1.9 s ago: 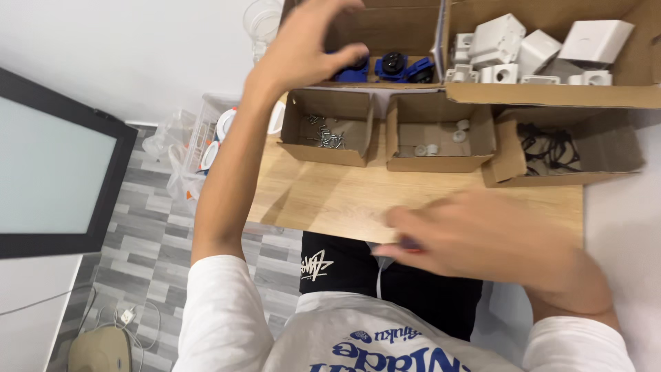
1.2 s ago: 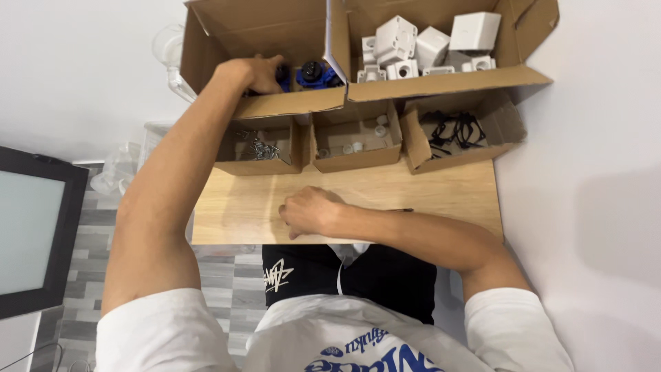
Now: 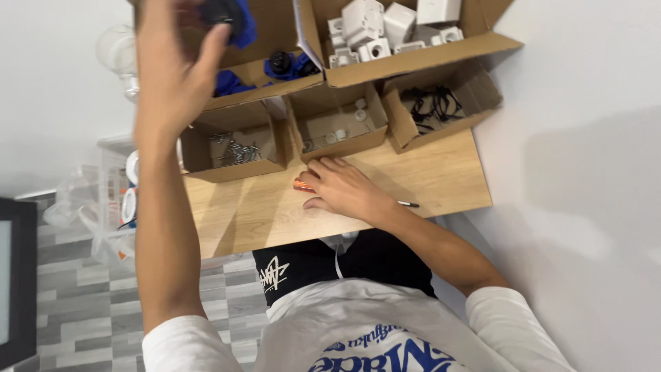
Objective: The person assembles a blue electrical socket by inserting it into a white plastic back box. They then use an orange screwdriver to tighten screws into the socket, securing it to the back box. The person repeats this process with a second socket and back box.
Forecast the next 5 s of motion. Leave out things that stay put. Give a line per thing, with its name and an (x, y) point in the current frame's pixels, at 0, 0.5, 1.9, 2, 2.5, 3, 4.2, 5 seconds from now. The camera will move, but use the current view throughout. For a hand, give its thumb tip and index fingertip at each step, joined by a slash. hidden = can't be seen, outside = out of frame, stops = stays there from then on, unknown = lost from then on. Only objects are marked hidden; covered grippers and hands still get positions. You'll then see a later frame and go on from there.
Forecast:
blue electrical socket: (227, 17) (266, 206) (315, 212) (313, 210) (309, 202) (314, 203) (318, 205) (319, 207)
black rubber gasket: hidden hidden (412, 142) (377, 162) (315, 203) (314, 203) (316, 202) (319, 207)
left hand: (221, 31)/(202, 10) (263, 212)/(265, 191) (308, 219)/(298, 202) (303, 218)/(293, 202) (305, 213)/(302, 207) (305, 214)/(305, 211) (309, 211)/(312, 209) (309, 217)/(312, 220)
right hand: (309, 214)/(306, 187) (419, 109)/(421, 104) (426, 150)/(437, 143) (393, 173)/(401, 161) (331, 200)/(328, 197) (332, 210)/(331, 210) (337, 207)/(331, 209) (335, 212)/(332, 218)

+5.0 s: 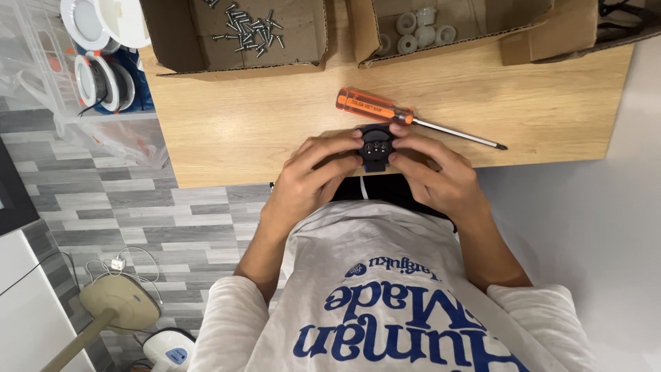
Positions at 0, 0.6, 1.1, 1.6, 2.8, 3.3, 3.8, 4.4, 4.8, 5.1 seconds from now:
blue electrical socket: (375, 148) (376, 153) (375, 156) (377, 149) (349, 140) (339, 122) (331, 125) (303, 163) (330, 173) (349, 170)
black rubber gasket: (375, 148) (376, 154) (375, 157) (377, 153) (350, 143) (340, 124) (334, 125) (306, 162) (343, 168) hidden
white plastic back box: hidden hidden hidden hidden hidden hidden outside (371, 180) (363, 160) (370, 153)
left hand: (360, 163)/(364, 169) (359, 169)/(366, 175) (378, 182)/(367, 178) (384, 176)/(366, 162) (375, 172)/(350, 119) (364, 161)/(334, 97) (342, 161)/(314, 96) (332, 210)/(285, 138) (350, 213)/(305, 153) (368, 201)/(345, 158)
right hand: (397, 157)/(391, 165) (395, 163)/(389, 169) (391, 175)/(389, 177) (401, 151)/(396, 142) unknown

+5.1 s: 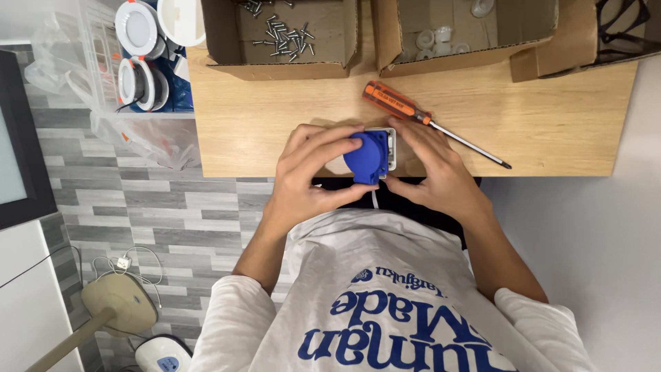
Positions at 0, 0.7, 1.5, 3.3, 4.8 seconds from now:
blue electrical socket: (368, 157) (380, 156) (377, 151) (379, 147) (386, 157)
small white threaded plug: hidden hidden hidden (439, 46) (428, 158)
left hand: (383, 188)/(366, 145) (390, 185)/(384, 145) (394, 177)/(383, 142) (394, 182)/(389, 153) (396, 180)/(389, 146)
right hand: (383, 183)/(393, 129) (384, 181)/(395, 128) (380, 180)/(392, 128) (437, 71)/(434, 54) (425, 168)/(432, 158)

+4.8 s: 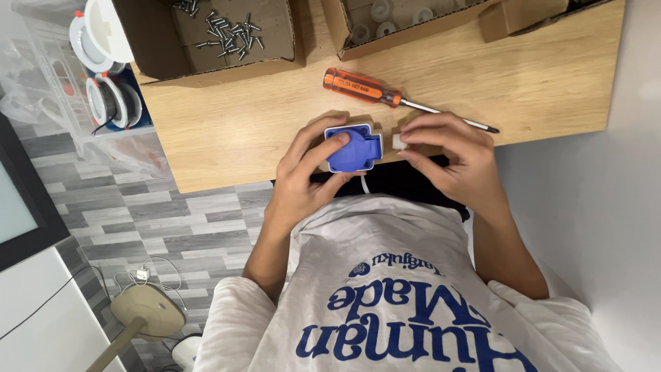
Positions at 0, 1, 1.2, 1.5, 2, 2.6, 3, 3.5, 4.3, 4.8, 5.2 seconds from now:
orange screwdriver: (402, 101) (402, 101) (402, 101) (402, 101) (402, 101) (397, 98) (402, 111) (412, 4) (291, 3) (479, 37) (476, 86)
blue electrical socket: (352, 149) (363, 174) (365, 181) (357, 177) (350, 178) (323, 171) (330, 164) (328, 158) (339, 144) stops
white plastic back box: (352, 148) (365, 151) (366, 151) (360, 152) (353, 152) (325, 146) (330, 158) (327, 155) (338, 140) stops
small white threaded plug: (399, 142) (397, 154) (399, 154) (393, 156) (387, 158) (355, 147) hidden hidden hidden hidden hidden
small metal screw: hidden hidden hidden hidden hidden hidden hidden hidden (188, 11) (273, 68) (287, 109)
left hand: (367, 170)/(352, 137) (370, 183)/(365, 172) (368, 187)/(367, 185) (362, 185)/(360, 177) (358, 186)/(352, 174) (335, 184)/(326, 168) (341, 179)/(331, 158) (344, 179)/(326, 152) (354, 167)/(339, 137) (286, 124)/(240, 99) (299, 112)/(288, 102)
right hand: (398, 153)/(402, 141) (393, 169)/(399, 151) (398, 164)/(400, 149) (391, 167)/(393, 159) (389, 174)/(387, 156) (361, 127)/(367, 103) (373, 128)/(367, 95) (487, 65)/(486, 45) (305, 33)/(322, 12) (588, 73)/outside (582, 125)/(569, 52)

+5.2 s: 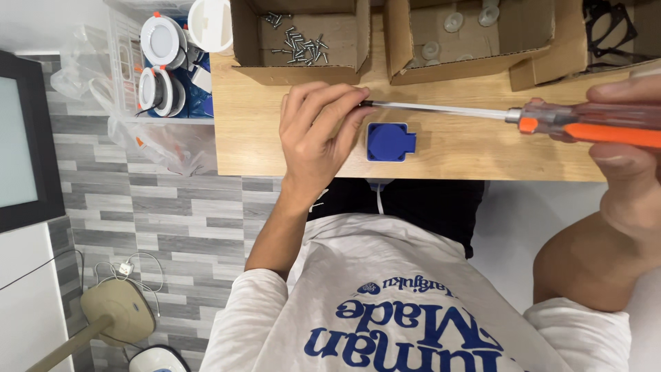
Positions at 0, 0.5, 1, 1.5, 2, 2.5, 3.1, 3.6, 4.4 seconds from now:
orange screwdriver: (514, 116) (517, 128) (504, 141) (496, 110) (459, 110) (448, 101) (457, 107) stops
small metal screw: (362, 103) (360, 118) (380, 130) (424, 123) (426, 129) (420, 129) (424, 123) stops
left hand: (371, 108)/(366, 98) (371, 125)/(367, 117) (387, 139)/(388, 130) (422, 183)/(414, 120) (425, 175)/(416, 131) (424, 178)/(415, 130) (430, 172)/(420, 127) stops
right hand: (608, 145)/(596, 95) (613, 164)/(596, 109) (604, 174)/(568, 121) (543, 115)/(548, 69) (513, 124)/(515, 33) (432, 132)/(481, 38) (467, 116)/(498, 46) (420, 97)/(477, 52) (425, 102)/(482, 50)

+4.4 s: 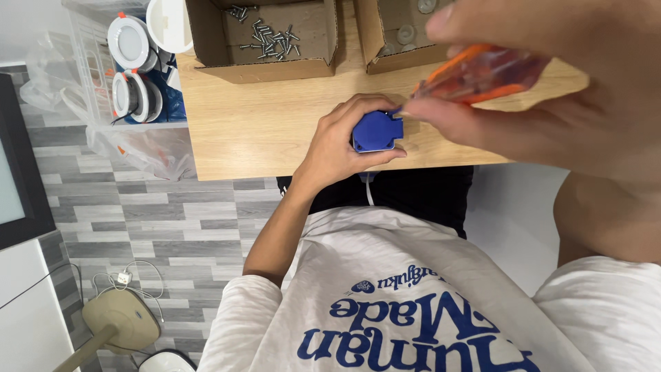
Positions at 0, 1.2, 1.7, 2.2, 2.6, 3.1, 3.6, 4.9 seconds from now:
orange screwdriver: (426, 93) hidden (407, 111) (414, 123) (416, 95) (415, 110) (411, 101) (411, 105)

